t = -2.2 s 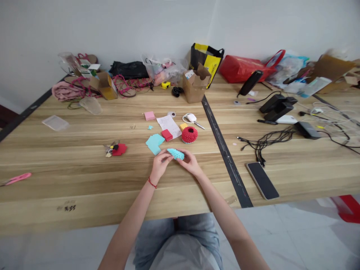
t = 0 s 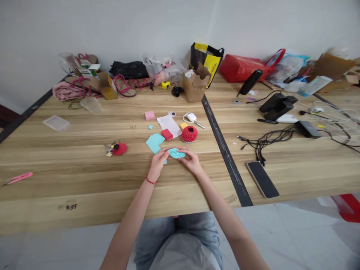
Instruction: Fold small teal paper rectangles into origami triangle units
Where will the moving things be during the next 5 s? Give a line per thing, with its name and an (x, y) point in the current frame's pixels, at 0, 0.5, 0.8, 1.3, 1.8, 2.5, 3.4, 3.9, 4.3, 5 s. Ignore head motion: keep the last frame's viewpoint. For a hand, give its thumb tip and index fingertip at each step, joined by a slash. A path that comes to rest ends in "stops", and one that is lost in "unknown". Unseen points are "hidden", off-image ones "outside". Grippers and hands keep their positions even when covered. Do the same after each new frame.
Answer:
teal modular origami piece: (177, 153) (176, 154) (176, 154) (178, 154) (179, 157) (178, 158) (204, 142) (199, 142) stops
left hand: (170, 152)/(173, 153) (168, 151)/(172, 151) (167, 150)/(170, 153) (169, 157)/(171, 152) (176, 162)/(178, 160) (178, 160)/(178, 161) (165, 152)/(169, 148) (168, 154)/(172, 151) (170, 155)/(175, 152) (191, 142)/(185, 126)
right hand: (178, 158)/(177, 152) (178, 158)/(177, 153) (178, 159)/(177, 151) (184, 150)/(179, 153) (183, 152)/(180, 159) (180, 153)/(181, 160) (202, 145)/(206, 141) (198, 147)/(202, 141) (196, 146)/(200, 139) (196, 147)/(199, 138)

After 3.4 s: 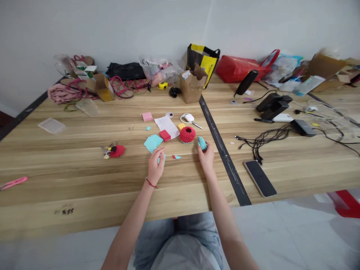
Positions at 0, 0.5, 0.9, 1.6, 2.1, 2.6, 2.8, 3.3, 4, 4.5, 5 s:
teal modular origami piece: (202, 143) (197, 142) stops
small teal paper rectangle: hidden hidden hidden hidden hidden hidden hidden hidden (155, 151) (156, 151) (165, 157)
left hand: (164, 153)/(168, 149) (166, 155)/(170, 152) (169, 156)/(173, 153) (189, 142)/(183, 127) (190, 140)/(186, 127) (191, 140)/(187, 127) (190, 140)/(186, 127) (162, 141)/(160, 134) (157, 156)/(155, 148) (152, 154)/(155, 152) (162, 159)/(163, 153)
right hand: (200, 146)/(204, 142) (196, 148)/(200, 141) (194, 146)/(198, 139) (194, 148)/(197, 138) (194, 147)/(196, 138) (193, 147)/(196, 138) (193, 147)/(197, 138) (197, 147)/(204, 139) (178, 159)/(176, 152) (177, 160)/(172, 155) (166, 162)/(163, 154)

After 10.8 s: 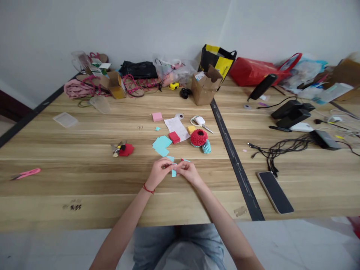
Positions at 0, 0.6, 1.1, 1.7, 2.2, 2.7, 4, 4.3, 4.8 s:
left hand: (176, 165)/(175, 168) (176, 165)/(175, 169) (176, 166)/(175, 169) (170, 160)/(170, 163) (172, 163)/(169, 164) stops

